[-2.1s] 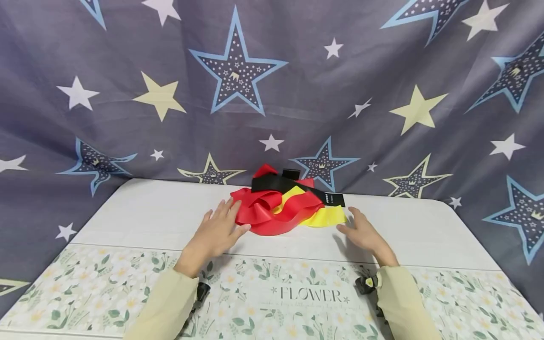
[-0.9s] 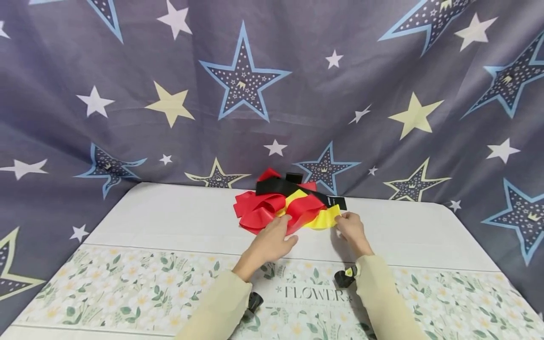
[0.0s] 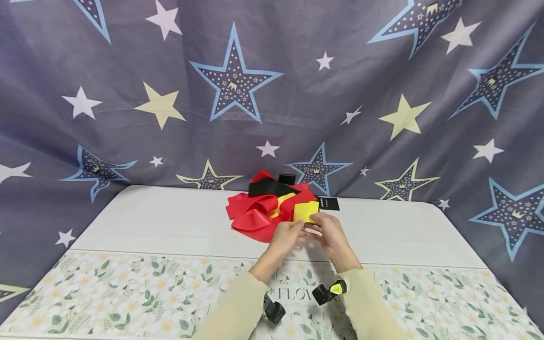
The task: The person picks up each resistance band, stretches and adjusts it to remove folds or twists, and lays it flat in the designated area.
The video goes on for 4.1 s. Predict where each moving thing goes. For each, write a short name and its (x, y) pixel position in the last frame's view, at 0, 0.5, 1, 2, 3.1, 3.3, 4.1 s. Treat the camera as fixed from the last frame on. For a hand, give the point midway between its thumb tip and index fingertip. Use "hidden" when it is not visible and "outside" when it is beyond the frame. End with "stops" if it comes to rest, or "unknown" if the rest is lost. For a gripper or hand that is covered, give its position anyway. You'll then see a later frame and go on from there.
yellow resistance band: (305, 212) (297, 209) (296, 212) (310, 219) (331, 223) (333, 228) (318, 244)
left hand: (300, 224) (292, 216) (288, 212) (303, 214) (316, 237) (320, 247) (297, 284)
right hand: (304, 216) (292, 219) (295, 210) (309, 205) (335, 200) (337, 200) (326, 201)

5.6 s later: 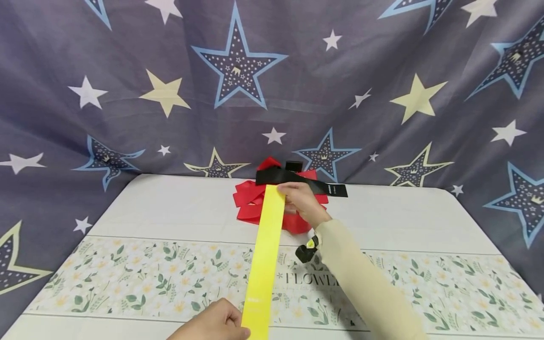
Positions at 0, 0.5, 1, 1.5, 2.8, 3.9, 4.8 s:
yellow resistance band: (265, 260) (234, 259) (215, 266) (223, 264) (231, 251) stops
red resistance band: (293, 224) (293, 224) (293, 224) (293, 224) (269, 221) (282, 219) (302, 204)
left hand: (242, 334) (200, 337) outside (188, 334) (218, 279) (264, 228) (299, 215)
right hand: (271, 188) (240, 193) (221, 206) (234, 205) (257, 201) (264, 197) (290, 183)

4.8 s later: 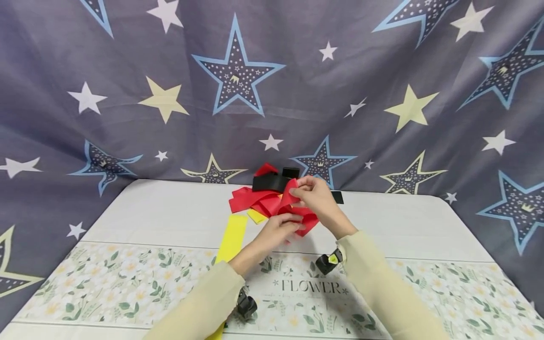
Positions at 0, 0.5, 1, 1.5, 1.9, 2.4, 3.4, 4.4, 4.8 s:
red resistance band: (298, 208) (299, 199) (304, 217) (304, 224) (306, 232) (316, 235) (318, 263) (313, 261) (318, 263)
left hand: (296, 221) (301, 209) (294, 213) (299, 229) (303, 243) (306, 259) (300, 303) (280, 298) (280, 298)
right hand: (287, 188) (297, 183) (299, 219) (300, 229) (309, 218) (321, 213) (337, 222) (348, 223) (347, 219)

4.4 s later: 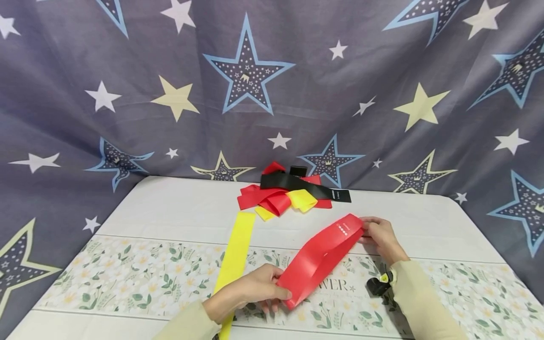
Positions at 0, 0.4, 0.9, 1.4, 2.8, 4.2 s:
red resistance band: (320, 258) (326, 260) (322, 260) (319, 254) (294, 250) (282, 269)
left hand: (288, 293) (288, 294) (279, 291) (273, 289) (231, 241) (264, 214)
right hand: (355, 222) (354, 217) (356, 221) (358, 214) (342, 231) (301, 323)

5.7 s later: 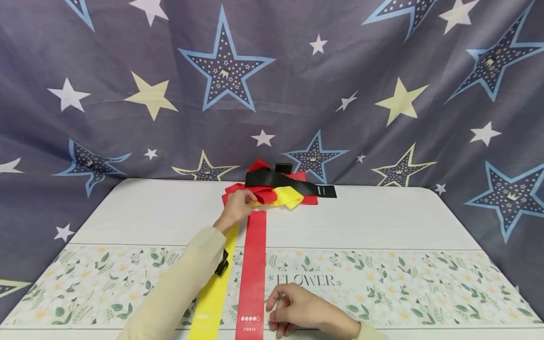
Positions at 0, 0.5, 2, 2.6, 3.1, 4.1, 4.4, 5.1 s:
red resistance band: (264, 195) (263, 199) (262, 202) (258, 197) (260, 194) (265, 195) (266, 201) (260, 241)
left hand: (249, 204) (246, 205) (247, 210) (247, 202) (251, 191) (258, 175) (257, 180) (252, 196)
right hand: (263, 312) (267, 277) (267, 205) (261, 204) (261, 196) (262, 202) (264, 211) (257, 260)

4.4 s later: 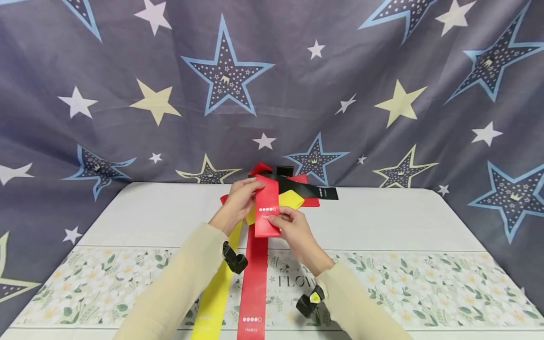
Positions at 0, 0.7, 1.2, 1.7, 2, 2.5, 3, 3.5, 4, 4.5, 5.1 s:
red resistance band: (267, 203) (261, 242) (257, 263) (273, 266) (279, 269) (284, 270) stops
yellow resistance band: (291, 199) (291, 199) (291, 199) (291, 199) (291, 199) (291, 199) (291, 199) (291, 199) (291, 199) (291, 199) (279, 203)
left hand: (258, 182) (254, 198) (255, 201) (266, 207) (275, 211) (278, 213) (279, 211) (269, 204) (245, 204) (235, 212) (249, 200)
right hand: (265, 212) (258, 261) (254, 298) (267, 310) (278, 319) (286, 330) (292, 332) (299, 316) (296, 293) (289, 281) (284, 277)

